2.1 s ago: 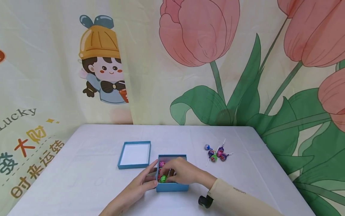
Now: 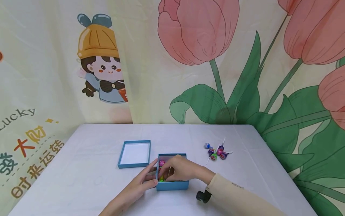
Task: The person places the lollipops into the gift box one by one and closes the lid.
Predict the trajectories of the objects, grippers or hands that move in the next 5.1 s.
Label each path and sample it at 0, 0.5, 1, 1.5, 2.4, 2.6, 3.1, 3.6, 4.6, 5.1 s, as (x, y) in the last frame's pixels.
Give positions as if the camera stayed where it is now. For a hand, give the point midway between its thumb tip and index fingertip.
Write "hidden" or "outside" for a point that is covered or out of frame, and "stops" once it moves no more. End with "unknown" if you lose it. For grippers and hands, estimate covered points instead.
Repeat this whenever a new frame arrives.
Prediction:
blue and white lollipop: (207, 146) (207, 146) (207, 146) (207, 146) (207, 145) (206, 145) (204, 142) (194, 141) (171, 152) (169, 156)
right hand: (155, 177) (171, 155) (190, 141) (198, 141) (198, 144) (197, 144) (194, 141) (185, 140) (163, 151) (160, 155)

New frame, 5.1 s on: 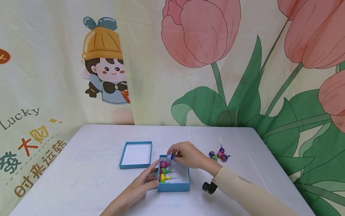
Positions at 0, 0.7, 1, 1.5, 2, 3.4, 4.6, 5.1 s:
blue and white lollipop: (170, 157) (169, 163) (169, 164) (169, 165) stops
right hand: (161, 156) (160, 161) (160, 162) (160, 162) (159, 163) (160, 164) (183, 144) (200, 142)

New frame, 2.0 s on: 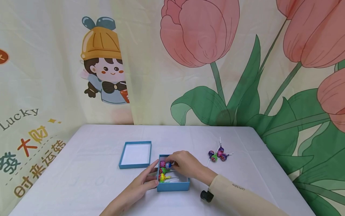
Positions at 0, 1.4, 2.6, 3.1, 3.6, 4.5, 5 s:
right hand: (159, 163) (160, 163) (183, 144) (200, 142) (207, 144) (213, 149) (213, 149)

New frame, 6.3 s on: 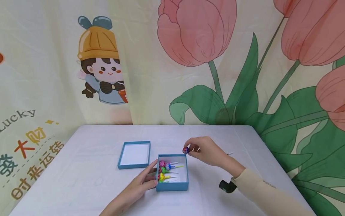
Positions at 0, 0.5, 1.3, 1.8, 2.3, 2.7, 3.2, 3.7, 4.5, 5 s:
dark purple lollipop: (186, 150) (169, 159) (167, 170) (167, 170) (167, 172) stops
right hand: (177, 151) (160, 159) (158, 168) (158, 169) (159, 170) (159, 171) (159, 172) (161, 168) (191, 145) (202, 146)

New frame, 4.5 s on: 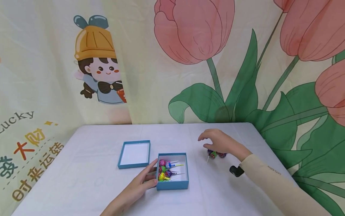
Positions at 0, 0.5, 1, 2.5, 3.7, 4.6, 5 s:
pink lollipop: (218, 150) (218, 150) (218, 150) (217, 145) (173, 156) (168, 173) (168, 175)
right hand: (191, 143) (202, 145) (209, 146) (209, 145) (165, 156) (159, 170) (160, 173)

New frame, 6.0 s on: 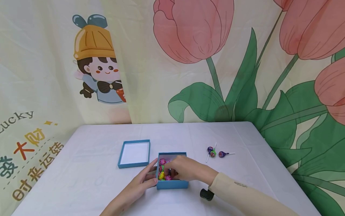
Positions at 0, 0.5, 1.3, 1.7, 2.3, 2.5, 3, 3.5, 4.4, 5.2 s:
dark purple lollipop: (222, 154) (222, 154) (222, 154) (222, 154) (222, 154) (222, 154) (222, 154) (222, 154) (221, 152) (190, 147)
right hand: (160, 175) (162, 175) (168, 164) (182, 153) (205, 148) (208, 149) (211, 153) (211, 154) (210, 152) (181, 148)

